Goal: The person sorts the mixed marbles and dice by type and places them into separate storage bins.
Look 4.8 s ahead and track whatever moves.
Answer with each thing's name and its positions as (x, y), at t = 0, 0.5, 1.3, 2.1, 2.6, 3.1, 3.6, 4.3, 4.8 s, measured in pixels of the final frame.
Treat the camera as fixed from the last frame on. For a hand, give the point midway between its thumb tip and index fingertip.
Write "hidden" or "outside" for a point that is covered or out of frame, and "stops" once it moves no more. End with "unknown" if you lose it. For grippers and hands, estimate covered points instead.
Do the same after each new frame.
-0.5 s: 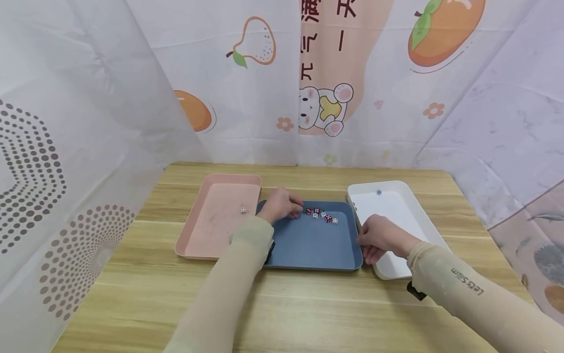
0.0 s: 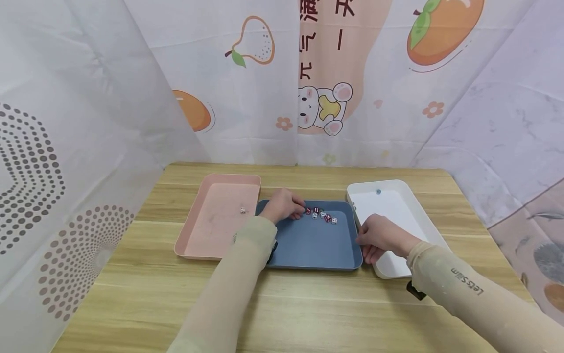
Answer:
red die: (308, 211) (310, 211) (309, 211) (310, 212) (306, 207) (271, 196) (241, 199) (234, 205) (235, 208)
left hand: (303, 211) (307, 214) (308, 217) (309, 217) (304, 210) (267, 199) (237, 202) (229, 207) (230, 211)

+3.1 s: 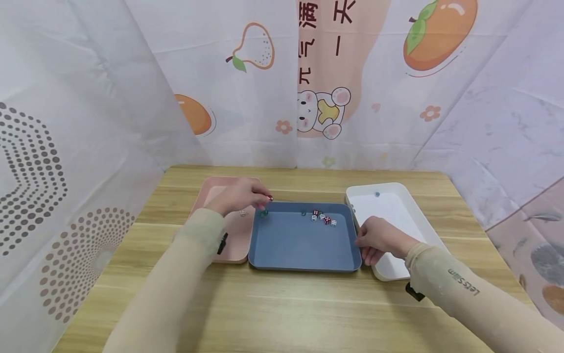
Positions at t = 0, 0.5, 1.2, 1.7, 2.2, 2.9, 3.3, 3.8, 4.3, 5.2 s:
red die: (271, 198) (241, 201) (234, 207) (235, 210) stops
left hand: (267, 202) (237, 204) (229, 209) (230, 214) (232, 216) (250, 199) (273, 195) (293, 202) (301, 209) (310, 214)

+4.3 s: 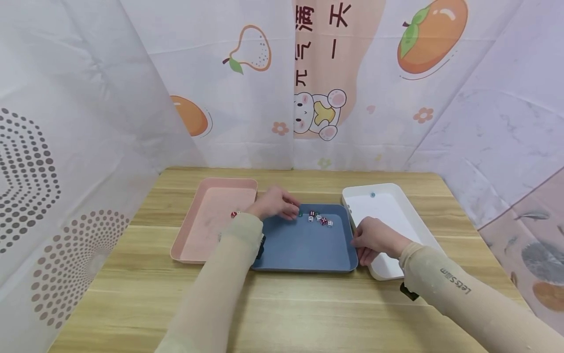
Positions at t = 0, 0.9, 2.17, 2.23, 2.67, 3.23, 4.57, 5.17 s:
red die: (312, 214) (312, 214) (313, 216) (313, 216) (314, 217) (313, 218) (289, 210) (272, 207)
left hand: (298, 210) (307, 215) (311, 219) (312, 218) (312, 220) (312, 221) (288, 213) (271, 209)

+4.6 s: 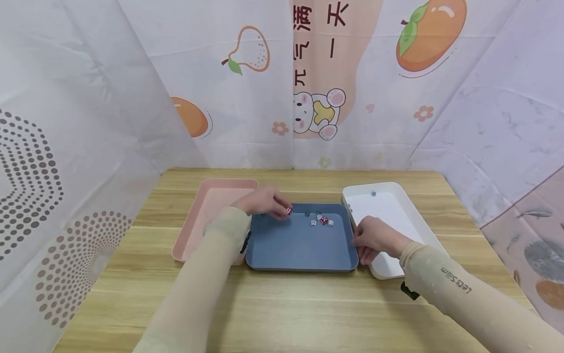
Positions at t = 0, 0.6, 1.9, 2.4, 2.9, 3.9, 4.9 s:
red die: (289, 210) (272, 207) (235, 201) (226, 206) (227, 208) (228, 214) hidden
left hand: (288, 213) (271, 209) (232, 203) (224, 208) (224, 212) (225, 213) (278, 205)

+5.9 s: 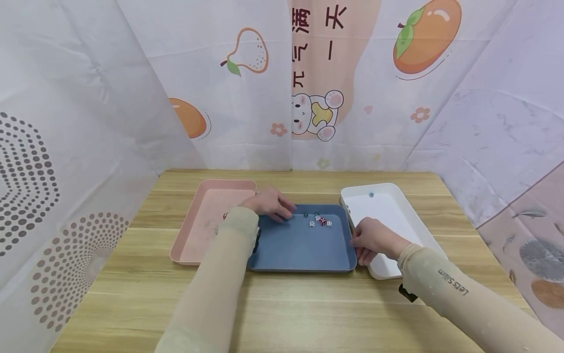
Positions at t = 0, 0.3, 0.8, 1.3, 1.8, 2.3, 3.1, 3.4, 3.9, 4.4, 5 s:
white die: (312, 224) (312, 224) (312, 224) (312, 224) (312, 224) (312, 224) (311, 222) (303, 216) (288, 207) (269, 201) (252, 198)
left hand: (291, 215) (295, 216) (300, 218) (304, 219) (309, 223) (311, 226) (310, 225) (303, 219) (287, 209) (267, 202) (247, 201)

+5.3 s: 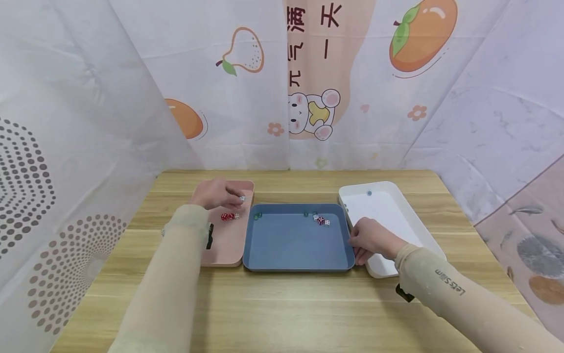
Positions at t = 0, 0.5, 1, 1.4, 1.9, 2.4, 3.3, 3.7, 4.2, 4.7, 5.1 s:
white die: (242, 198) (235, 199) (230, 201) (229, 203) (229, 207) stops
left hand: (239, 201) (232, 202) (227, 205) (226, 205) (226, 210) (228, 201) (275, 190) (295, 195) (309, 210) (312, 218) (313, 219)

